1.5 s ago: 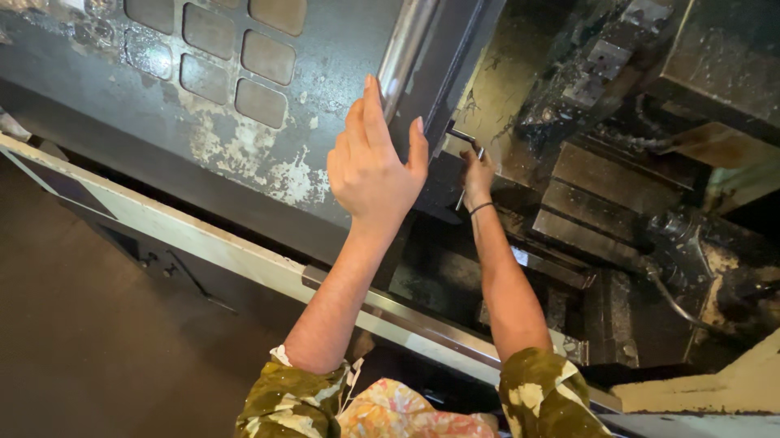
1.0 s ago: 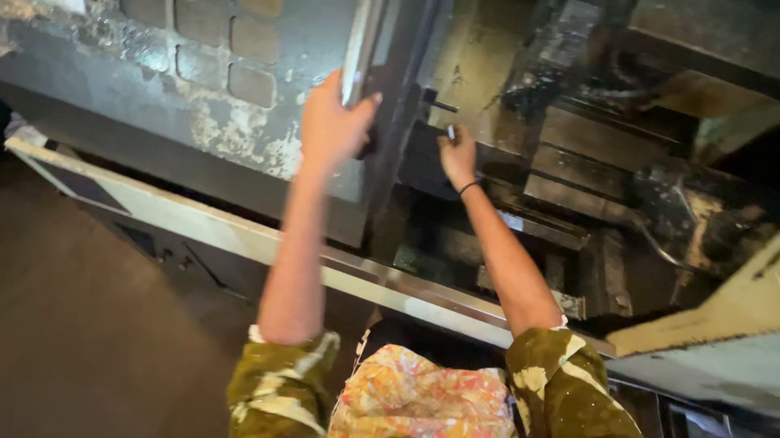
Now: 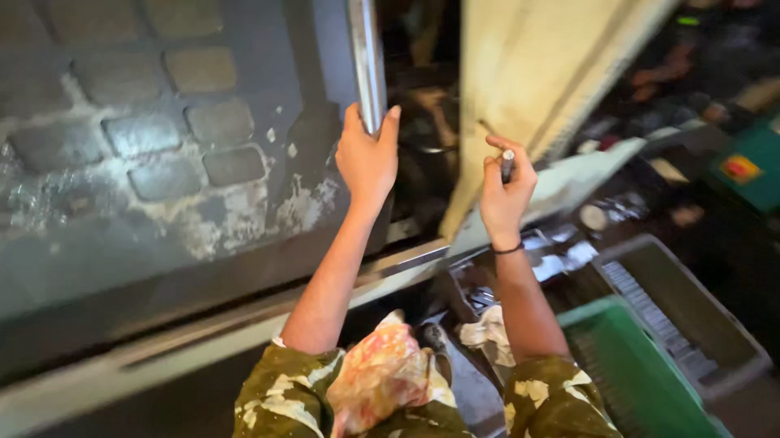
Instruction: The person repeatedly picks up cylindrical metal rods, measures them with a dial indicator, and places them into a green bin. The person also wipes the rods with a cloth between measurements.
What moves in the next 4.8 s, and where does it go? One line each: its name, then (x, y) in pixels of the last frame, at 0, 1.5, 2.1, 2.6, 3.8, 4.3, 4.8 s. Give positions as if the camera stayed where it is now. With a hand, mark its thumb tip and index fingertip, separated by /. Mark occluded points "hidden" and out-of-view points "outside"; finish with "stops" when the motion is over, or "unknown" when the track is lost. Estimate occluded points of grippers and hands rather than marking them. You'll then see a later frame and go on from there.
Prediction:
grey sliding machine door: (171, 195) (265, 196) stops
machined steel rod: (507, 165) (547, 265) (535, 261) (551, 252) (554, 242) (556, 240) (519, 267)
left hand: (394, 108)/(369, 105) (498, 244)/(495, 218) (499, 258)/(497, 236) (500, 255)/(496, 237) (499, 253)/(496, 253) (497, 255)/(493, 256) (484, 257)/(485, 252)
right hand: (491, 160)/(489, 144) (537, 255)/(535, 255) (535, 274)/(537, 271) (547, 250)/(562, 244) (549, 240)/(567, 232) (547, 242)/(566, 234) (513, 266)/(524, 259)

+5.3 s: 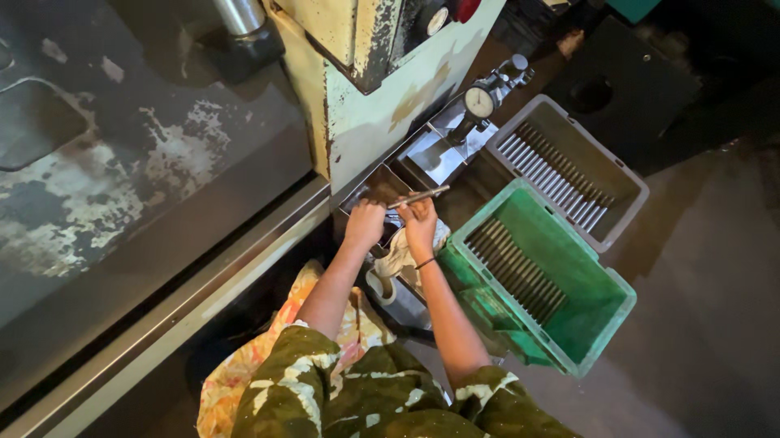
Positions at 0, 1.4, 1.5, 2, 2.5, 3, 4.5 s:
machined steel rod: (418, 197) (274, 302) (269, 307) (271, 318) (275, 319) (276, 321) (377, 265)
small dark snap gauge: hidden (256, 304) (252, 310) (260, 317) (263, 323) (268, 325) (360, 216)
left hand: (377, 220)/(381, 211) (232, 293)/(254, 302) (227, 298)/(253, 310) (236, 299)/(250, 312) (236, 302)/(252, 315) (242, 303)/(257, 313) (362, 218)/(355, 207)
right hand: (404, 205)/(412, 194) (288, 305)/(280, 294) (282, 308)/(272, 298) (281, 320)/(270, 313) (284, 316)/(286, 320) (285, 316)/(297, 327) (371, 274)/(385, 292)

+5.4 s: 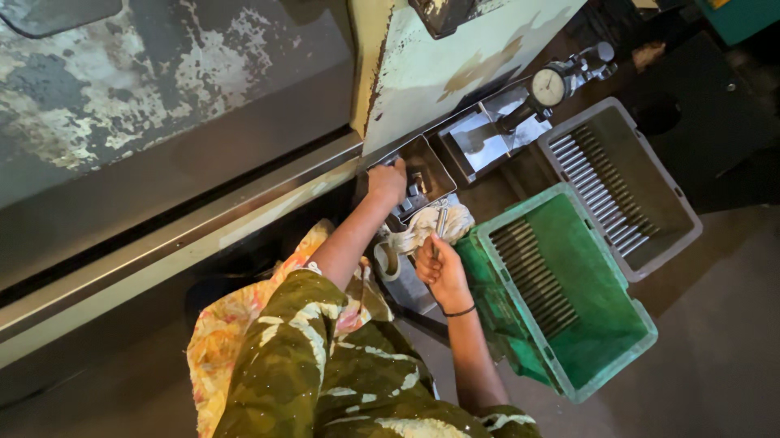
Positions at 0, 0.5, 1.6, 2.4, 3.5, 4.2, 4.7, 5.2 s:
machined steel rod: (438, 234) (439, 235) (190, 324) (299, 274) (423, 223) (413, 238) (540, 296) (506, 277)
flat slotted metal gauge plate: (414, 201) hidden (255, 270) (305, 258) (396, 203) (382, 193) stops
left hand: (399, 183)/(397, 170) (406, 194)/(407, 191) (236, 254)/(254, 275) (287, 246)/(297, 260) (391, 191)/(389, 189) (392, 226)/(391, 211) (452, 256)/(461, 240) (486, 281)/(495, 273)
right hand: (437, 236)/(433, 256) (439, 238)/(433, 256) (251, 291)/(249, 280) (314, 270)/(323, 278) (442, 235)/(437, 228) (419, 257)/(419, 239) (531, 305)/(545, 295) (507, 267)/(516, 267)

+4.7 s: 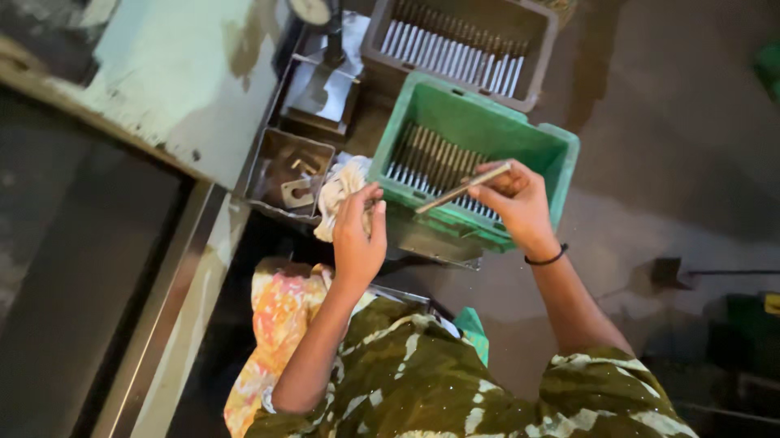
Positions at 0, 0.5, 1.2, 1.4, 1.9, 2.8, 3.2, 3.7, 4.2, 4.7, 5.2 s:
machined steel rod: (463, 189) (445, 177) (445, 172) (439, 174) hidden hidden hidden hidden hidden hidden hidden
steel rod with dark end: hidden hidden hidden hidden hidden (496, 73) (504, 51) (301, 225) (196, 402) (209, 398) (236, 387)
left hand: (380, 205)/(376, 187) (423, 202)/(424, 190) (416, 197)/(418, 190) (408, 189)/(409, 183) (435, 176)/(436, 168) (444, 156)/(444, 146) (419, 176)/(421, 164) (266, 299)/(264, 286) outside outside (195, 407)/(185, 386)
right hand: (475, 189)/(480, 171) (445, 163)/(453, 157) (448, 165)/(453, 154) (477, 107)/(474, 99) (494, 68)/(496, 61) (501, 54)/(505, 51) (493, 58)/(505, 29) (313, 230)/(314, 211) (223, 360)/(209, 350) (205, 390)/(191, 396) (228, 369)/(231, 384)

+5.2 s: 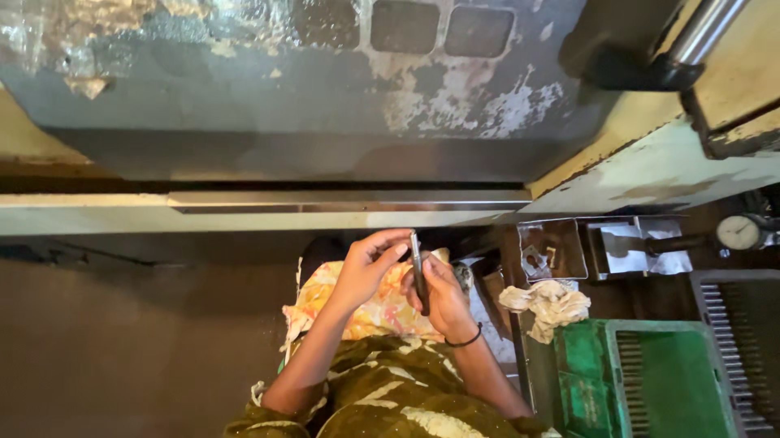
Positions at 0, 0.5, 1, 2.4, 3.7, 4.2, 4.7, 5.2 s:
steel rod with dark end: (418, 270) (424, 245) (454, 255) (434, 252) stops
left hand: (402, 247)/(411, 233) (413, 235)/(418, 226) (445, 229)/(456, 224) (425, 228)/(437, 217) (427, 233)/(439, 228) (430, 225)/(437, 214) (425, 224)/(443, 209) (426, 226)/(438, 216)
right hand: (429, 259)/(413, 265) (421, 260)/(426, 250) (460, 256)/(445, 261) (431, 261)/(433, 253) (445, 258)/(432, 252) (444, 256)/(428, 250) (446, 253)/(422, 255) (448, 253)/(432, 256)

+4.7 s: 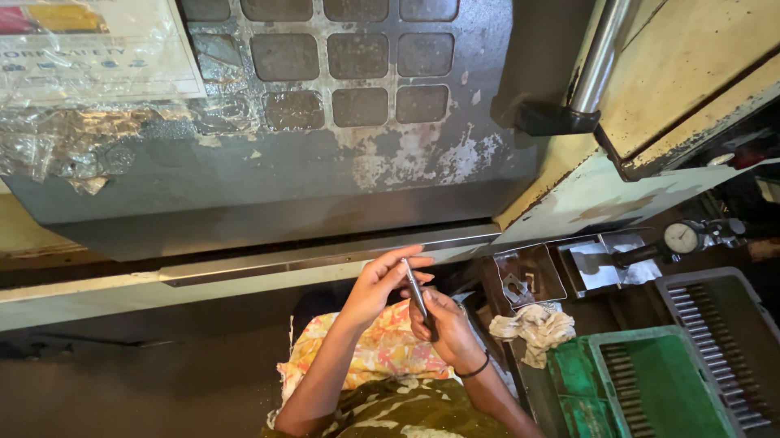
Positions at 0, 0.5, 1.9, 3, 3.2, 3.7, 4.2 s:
steel rod with dark end: (418, 296) (420, 295) (490, 271) (482, 263) (479, 257) (476, 268) (463, 273)
left hand: (404, 265)/(419, 249) (406, 268)/(416, 256) (469, 257)/(472, 255) (456, 255)/(464, 244) (450, 253)/(459, 241) (453, 264)/(462, 256) (467, 279)/(475, 268)
right hand: (429, 290)/(407, 295) (430, 290)/(416, 295) (524, 279)/(494, 267) (528, 264)/(488, 257) (528, 260)/(488, 254) (509, 262)/(477, 260) (460, 254)/(453, 270)

